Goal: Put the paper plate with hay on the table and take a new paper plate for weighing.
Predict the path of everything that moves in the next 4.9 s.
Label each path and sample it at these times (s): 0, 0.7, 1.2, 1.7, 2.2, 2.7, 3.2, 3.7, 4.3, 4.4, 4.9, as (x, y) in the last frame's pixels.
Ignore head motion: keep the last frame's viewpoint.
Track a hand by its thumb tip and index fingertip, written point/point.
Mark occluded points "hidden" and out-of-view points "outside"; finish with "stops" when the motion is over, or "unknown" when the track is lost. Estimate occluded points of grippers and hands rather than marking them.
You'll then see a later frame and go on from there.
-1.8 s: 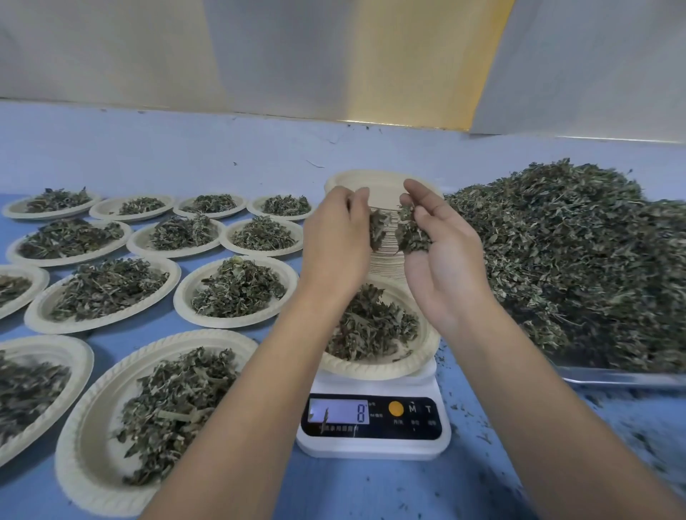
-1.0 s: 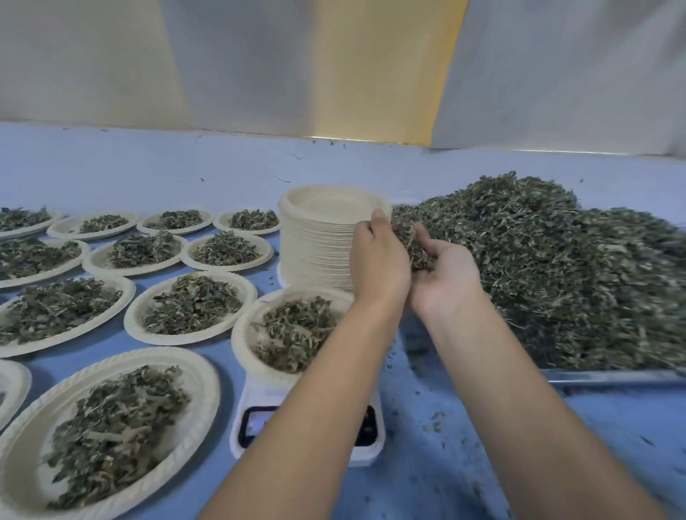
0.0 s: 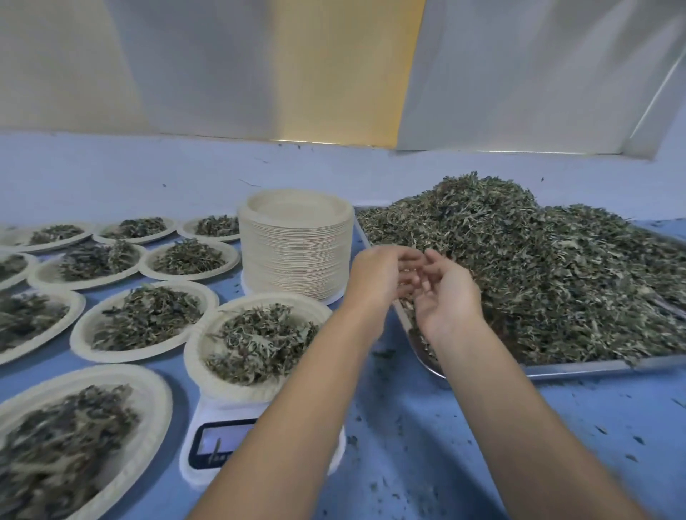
clump of dried hay: hidden hidden (264, 325) (265, 285) (268, 264) (274, 264) (263, 266) (266, 274) (248, 266) stops
left hand: (409, 257)/(427, 256) (227, 235)/(251, 233) (230, 238)/(254, 238) (235, 245)/(257, 243) (264, 234)/(274, 248) (258, 244)/(281, 253) (241, 227)/(249, 264) (264, 246)/(281, 245) (242, 248)/(254, 251) stops
right hand: (420, 274)/(419, 249) (245, 298)/(253, 293) (234, 356)/(245, 319) (257, 281)/(255, 276) (252, 272)/(242, 261) (256, 271)/(252, 257) (247, 271)/(239, 260) (251, 269)/(244, 246) (266, 250)/(260, 253) (275, 264)/(270, 273) (235, 362)/(243, 333)

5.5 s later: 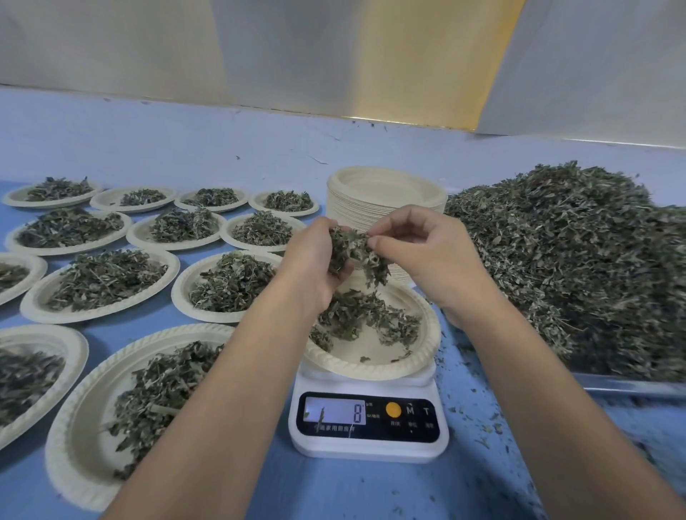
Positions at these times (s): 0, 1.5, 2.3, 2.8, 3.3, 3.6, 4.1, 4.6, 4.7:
clump of dried hay: (354, 252) (337, 248) (333, 247) (334, 245) (328, 242) (340, 250) (350, 247) (329, 233) (329, 234)
left hand: (333, 225)/(350, 229) (328, 210)/(342, 225) (327, 214)/(340, 227) (332, 216)/(343, 225) (328, 213)/(333, 218) (337, 219)/(349, 223) (340, 218)/(356, 233) (318, 217)/(338, 226) (319, 217)/(339, 226)
right hand: (367, 243)/(369, 236) (367, 244)/(361, 238) (362, 240)/(359, 238) (363, 240)/(359, 234) (383, 225)/(370, 237) (345, 249)/(344, 220) (352, 250)/(352, 238) (372, 248)/(363, 268) (370, 249)/(359, 268)

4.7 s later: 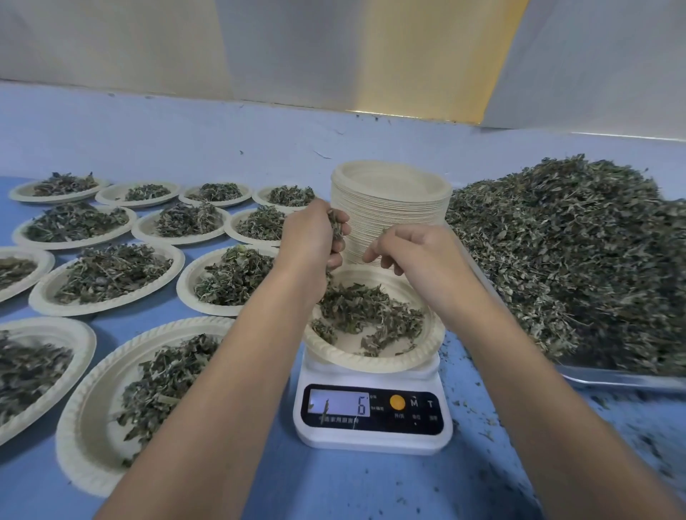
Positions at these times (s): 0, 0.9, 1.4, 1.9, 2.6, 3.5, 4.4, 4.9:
clump of dried hay: (333, 227) (352, 232) (363, 235) (366, 247) hidden hidden hidden hidden
left hand: (323, 211)/(344, 220) (359, 204)/(375, 231) (354, 214)/(368, 230) (343, 208)/(356, 225) (359, 211)/(372, 230) (335, 204)/(357, 216) (429, 181)/(458, 192) (592, 253)/(616, 259)
right hand: (375, 242)/(364, 261) (362, 248)/(361, 233) (368, 236)/(370, 224) (384, 229)/(376, 229) (361, 237)/(362, 225) (373, 233)/(366, 242) (457, 205)/(451, 209) (570, 268)/(580, 257)

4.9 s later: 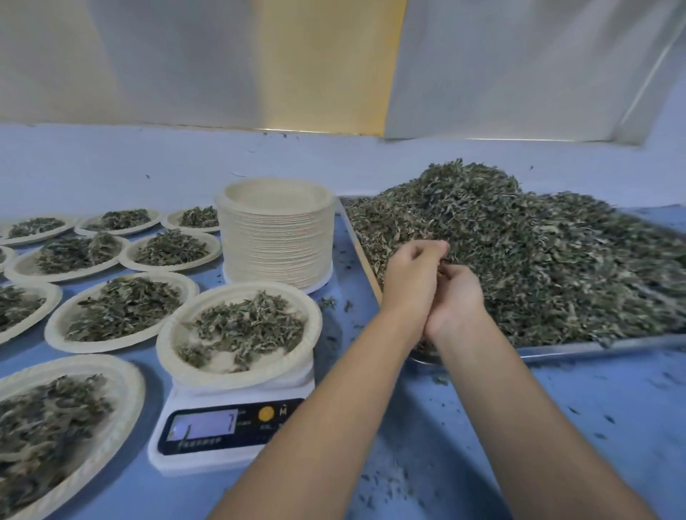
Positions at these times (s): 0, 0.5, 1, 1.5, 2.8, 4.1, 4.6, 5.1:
paper plate with hay: (240, 333) (240, 333) (240, 333) (240, 333) (209, 310) hidden hidden outside
left hand: (443, 247)/(457, 251) (446, 265)/(457, 246) (427, 260)/(428, 247) (368, 240)/(387, 233) (129, 291)/(136, 258) unknown
right hand: (433, 262)/(434, 252) (443, 262)/(438, 252) (439, 281)/(445, 253) (381, 252)/(376, 227) (258, 286)/(233, 247) outside outside outside

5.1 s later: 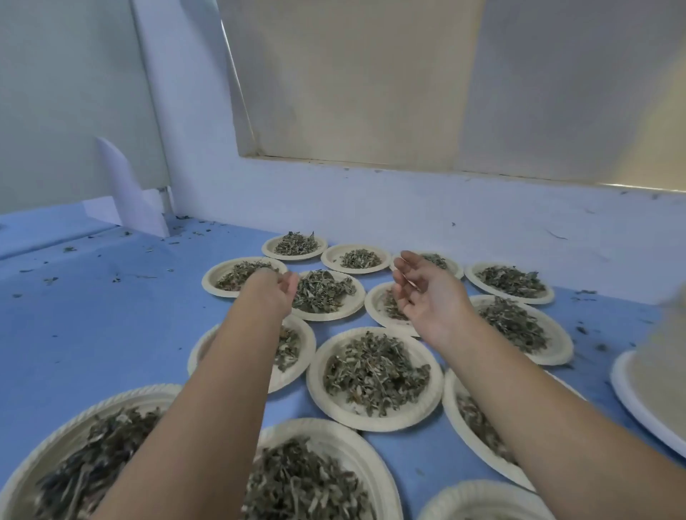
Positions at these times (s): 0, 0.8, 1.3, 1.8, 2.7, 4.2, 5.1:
left hand: (283, 280)/(288, 275) outside outside outside outside outside outside
right hand: (403, 279)/(398, 258) outside outside outside outside outside outside

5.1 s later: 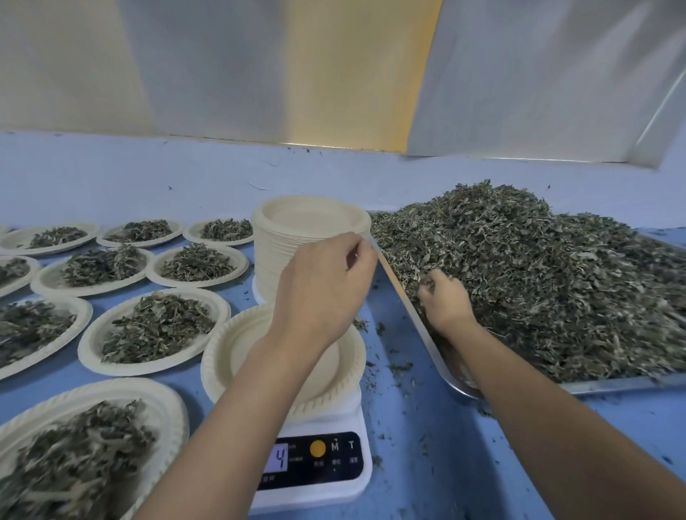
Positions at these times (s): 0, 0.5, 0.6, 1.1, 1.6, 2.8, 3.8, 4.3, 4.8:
handful of dried hay: (431, 281) (350, 245) (314, 259) (270, 325) (278, 331) (281, 338) (281, 349) stops
left hand: (365, 238)/(366, 263) (264, 211)/(292, 225) (242, 201)/(272, 218) (228, 195)/(244, 223) (239, 210)/(267, 229) (237, 216)/(265, 232) (235, 220)/(262, 238) (240, 228)/(267, 241) (274, 238)/(300, 251)
right hand: (426, 284)/(426, 281) (350, 224)/(341, 226) (307, 237)/(304, 245) (257, 307)/(264, 317) (284, 258)/(272, 282) (285, 271)/(276, 288) (287, 265)/(271, 257) (303, 271)/(280, 239) (313, 283)/(284, 269)

